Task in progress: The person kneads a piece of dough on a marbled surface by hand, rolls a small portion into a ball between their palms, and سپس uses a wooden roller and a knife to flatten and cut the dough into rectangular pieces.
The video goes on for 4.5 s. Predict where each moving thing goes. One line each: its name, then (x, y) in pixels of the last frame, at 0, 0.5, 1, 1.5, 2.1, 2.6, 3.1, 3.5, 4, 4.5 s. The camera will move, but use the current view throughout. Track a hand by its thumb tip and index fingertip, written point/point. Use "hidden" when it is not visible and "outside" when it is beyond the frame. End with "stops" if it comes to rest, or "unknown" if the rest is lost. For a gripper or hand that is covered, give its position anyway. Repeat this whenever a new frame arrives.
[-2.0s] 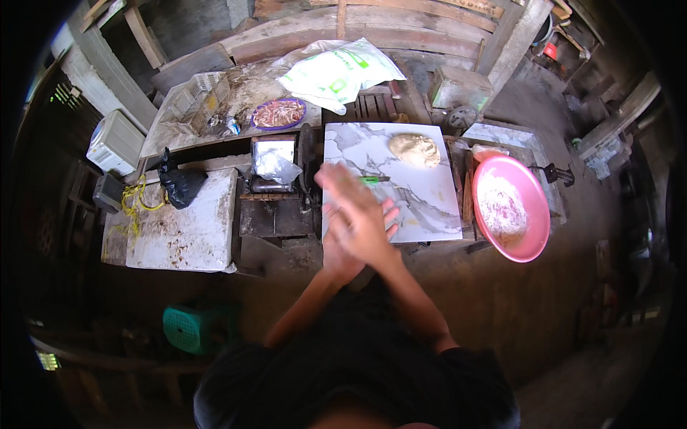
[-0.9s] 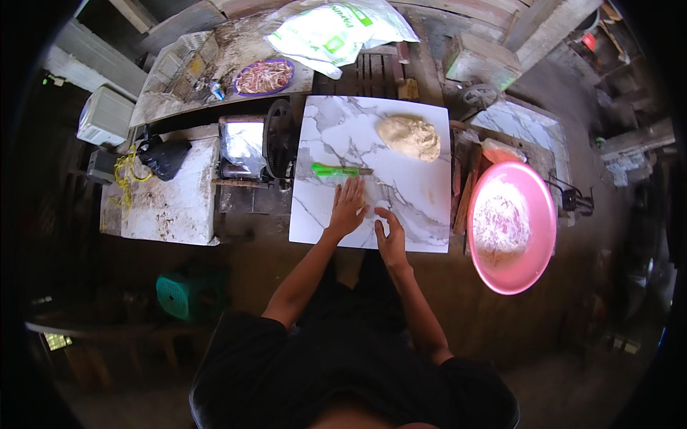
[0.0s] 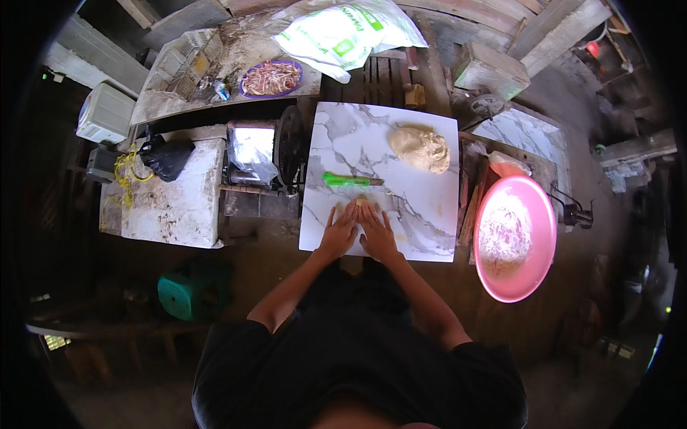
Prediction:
wooden rolling pin: (470, 212) (470, 212) (470, 212) (470, 212) (470, 212) (470, 212) (440, 192) (483, 169) (433, 191) (402, 210)
left hand: (352, 232)/(355, 210) (369, 216)/(374, 195) (362, 213)/(367, 192) (355, 220)/(365, 203) (355, 222)/(364, 203) (381, 199)/(388, 190) (391, 200)/(397, 191) (385, 193)/(388, 181) (364, 163)/(364, 152) (359, 192)/(351, 182)
right hand: (363, 240)/(360, 214) (380, 229)/(382, 204) (371, 231)/(378, 206) (375, 226)/(377, 200) (369, 227)/(368, 206) (433, 206)/(440, 191) (405, 206)/(416, 180) (401, 186)/(423, 158) (380, 173)/(379, 153) (384, 204)/(380, 187)

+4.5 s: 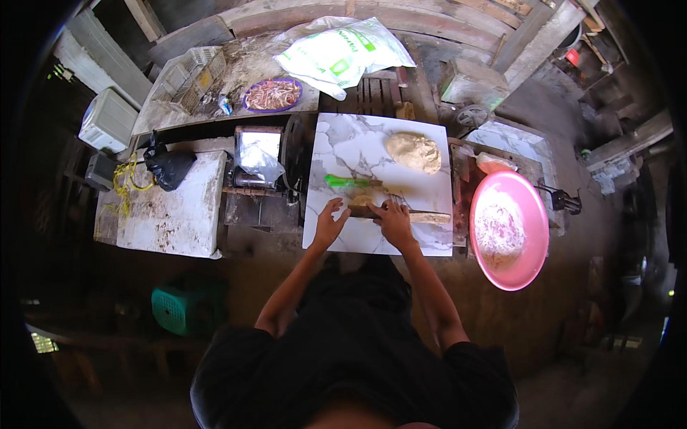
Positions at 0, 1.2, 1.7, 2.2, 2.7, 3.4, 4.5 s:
wooden rolling pin: (397, 216) (388, 213) (387, 207) (390, 206) (388, 209) (386, 212) (391, 199)
left hand: (351, 214)/(344, 204) (344, 211)/(337, 190) (342, 205)/(335, 182) (344, 198)/(336, 174) (344, 195)/(337, 171) (346, 214)/(339, 189) (356, 183)/(343, 159)
right hand: (376, 225)/(372, 209) (360, 225)/(363, 202) (356, 213)/(360, 194) (355, 205)/(359, 186) (351, 203)/(355, 185) (352, 221)/(356, 201) (360, 187)/(367, 167)

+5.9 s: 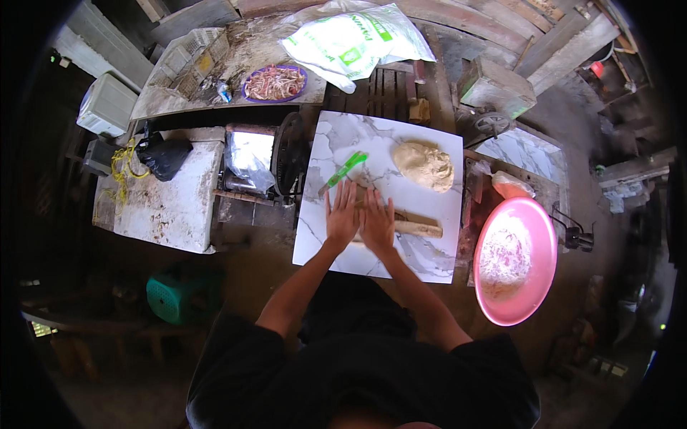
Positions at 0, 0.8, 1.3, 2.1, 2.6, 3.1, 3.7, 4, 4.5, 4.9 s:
wooden rolling pin: (390, 224) (389, 230) (389, 238) (393, 226) (390, 241) (394, 208) (386, 182) (383, 206) (385, 215) (386, 214)
left hand: (360, 213)/(352, 186) (358, 219)/(351, 192) (353, 229)/(346, 203) (357, 202)/(351, 177) (349, 231)/(346, 206) (355, 182)/(348, 162) (351, 184)/(345, 168) (342, 230)/(339, 208) (347, 222)/(343, 205) (351, 180)/(344, 163)
right hand: (363, 215)/(368, 196) (360, 221)/(364, 202) (356, 230)/(361, 209) (363, 205)/(370, 184) (355, 237)/(362, 216) (368, 185)/(374, 165) (366, 191)/(375, 170) (362, 238)/(369, 216) (363, 228)/(368, 212) (363, 196)/(367, 182)

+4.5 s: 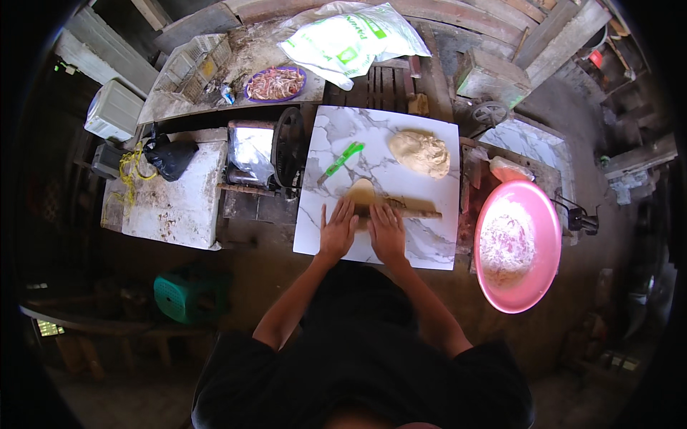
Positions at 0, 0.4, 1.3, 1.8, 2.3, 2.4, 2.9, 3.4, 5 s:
wooden rolling pin: (391, 212) (391, 212) (392, 245) (396, 232) (397, 212) (396, 227) (396, 212) (396, 219) (426, 216)
left hand: (353, 221)/(349, 204) (356, 180)/(349, 162) (360, 232)/(352, 207) (365, 222)/(357, 196) (368, 189)/(359, 165) (368, 210)/(361, 186) (367, 190)/(359, 167) (367, 190)/(361, 166) (374, 214)/(379, 196)
right hand: (370, 227)/(374, 210) (369, 194)/(372, 181) (366, 239)/(372, 220) (371, 216)/(376, 196) (372, 191)/(377, 172) (371, 214)/(376, 196) (372, 194)/(376, 176) (373, 193)/(380, 172) (412, 215)/(417, 198)

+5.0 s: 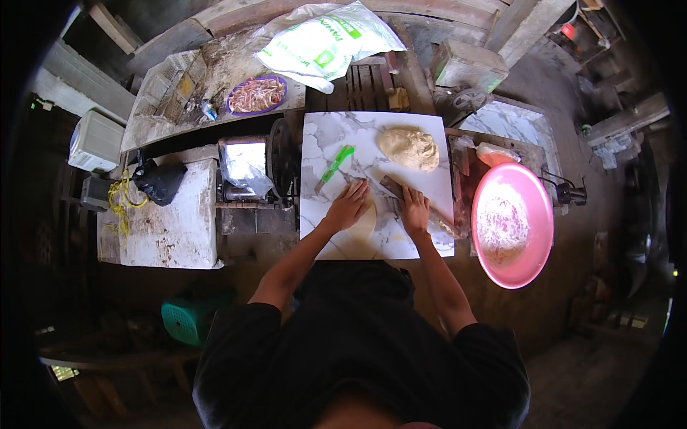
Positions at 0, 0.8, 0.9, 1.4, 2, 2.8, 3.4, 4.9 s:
wooden rolling pin: (416, 205) (377, 232) (375, 235) (366, 239) (375, 240) (354, 248) (351, 256) (349, 256)
left hand: (366, 209)/(368, 191) (341, 234)/(336, 215) (332, 233)/(327, 217) (332, 235)/(330, 221) (381, 250)/(372, 234) (356, 230)/(335, 223) (349, 233)/(325, 232) (357, 234)/(335, 227)
right hand: (403, 205)/(406, 188) (363, 226)/(369, 203) (363, 227)/(371, 205) (363, 223)/(370, 204) (366, 213)/(356, 201) (332, 220)/(316, 207) (327, 228)/(308, 219) (341, 230)/(322, 221)

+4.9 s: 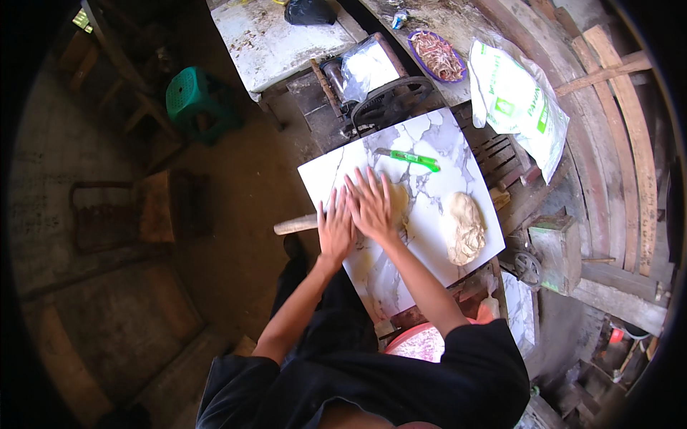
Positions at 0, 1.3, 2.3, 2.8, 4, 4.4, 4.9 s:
wooden rolling pin: (326, 219) (325, 213) (325, 211) (354, 191) (348, 183) (336, 194) (360, 187)
left hand: (351, 217)/(348, 193) (354, 222)/(352, 197) (351, 228)/(352, 201) (369, 210)/(382, 193) (357, 202)/(376, 192) (333, 219)/(353, 208) (366, 208)/(385, 196)
right hand: (348, 200)/(348, 178) (348, 207)/(358, 179) (345, 218)/(355, 193) (377, 196)/(394, 184) (373, 194)/(395, 192) (340, 212)/(363, 208) (374, 202)/(397, 200)

